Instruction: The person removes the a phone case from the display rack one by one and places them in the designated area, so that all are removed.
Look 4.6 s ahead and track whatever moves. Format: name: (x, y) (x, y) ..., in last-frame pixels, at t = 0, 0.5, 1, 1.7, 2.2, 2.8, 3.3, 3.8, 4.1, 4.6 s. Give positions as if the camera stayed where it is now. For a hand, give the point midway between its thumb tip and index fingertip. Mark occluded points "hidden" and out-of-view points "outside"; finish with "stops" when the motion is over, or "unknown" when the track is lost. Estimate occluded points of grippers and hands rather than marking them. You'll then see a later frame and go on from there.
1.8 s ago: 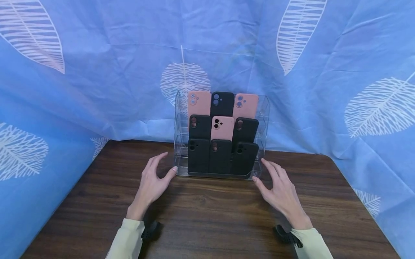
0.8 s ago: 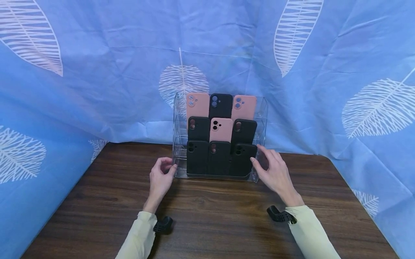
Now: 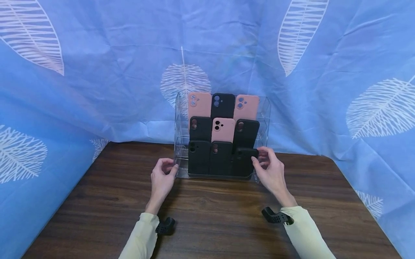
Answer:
black phone case: (244, 163) (244, 162) (245, 157) (237, 167) (227, 180) (217, 190) (209, 194) (203, 198) (201, 200) (195, 201)
right hand: (260, 154) (259, 152) (260, 148) (256, 156) (244, 167) (232, 173) (222, 176) (214, 181) (212, 183) (207, 183)

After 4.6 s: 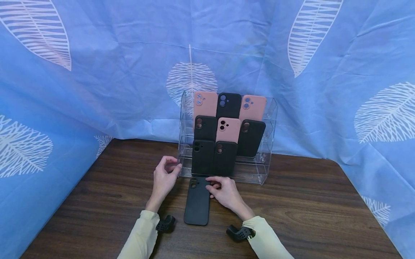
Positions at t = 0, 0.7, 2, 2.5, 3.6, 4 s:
right hand: (211, 183) (208, 184) (231, 160) (241, 150) (238, 151) (239, 153)

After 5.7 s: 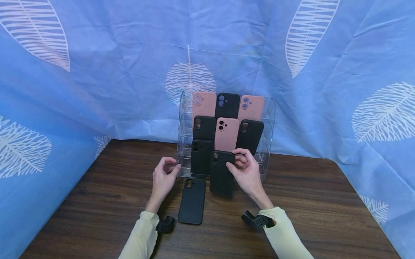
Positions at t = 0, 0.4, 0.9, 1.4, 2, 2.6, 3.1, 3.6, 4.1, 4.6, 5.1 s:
black phone case: (222, 174) (221, 187) (218, 199) (216, 202) stops
right hand: (235, 159) (232, 170) (227, 179) (226, 185) (225, 185) (227, 183) (227, 167) (224, 155) (218, 149) (215, 148) (214, 153)

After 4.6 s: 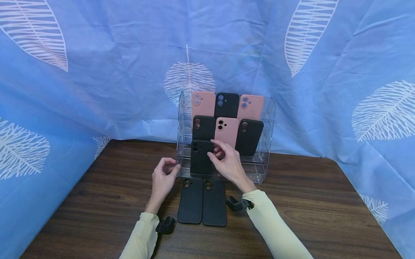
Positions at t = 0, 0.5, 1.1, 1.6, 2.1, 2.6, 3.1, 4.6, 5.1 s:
black phone case: (202, 158) (201, 161) (202, 161) (204, 159) (210, 167) (217, 179) (227, 188) (239, 200) (239, 202)
right hand: (215, 148) (214, 153) (214, 154) (219, 150) (223, 152) (230, 161) (239, 168) (250, 180) (249, 184)

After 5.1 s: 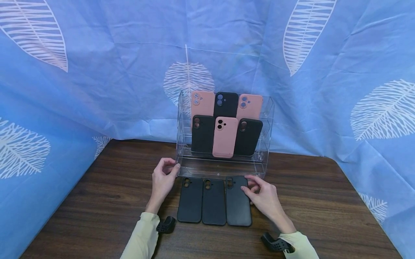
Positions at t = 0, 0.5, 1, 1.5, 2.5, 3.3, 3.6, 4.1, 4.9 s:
right hand: (248, 183) (247, 185) (248, 187) (250, 182) (264, 148) (266, 131) (265, 128) (262, 128) (265, 133)

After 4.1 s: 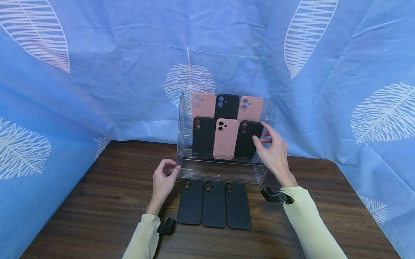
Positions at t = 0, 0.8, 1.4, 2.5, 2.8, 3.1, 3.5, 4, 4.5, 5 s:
black phone case: (248, 139) (249, 142) (249, 143) (256, 162) (257, 173) (259, 182) (261, 193) (266, 204) (266, 206) (263, 207)
right hand: (263, 130) (266, 135) (268, 137) (272, 148) (272, 158) (272, 165) (273, 174) (275, 183) (275, 185) (272, 187)

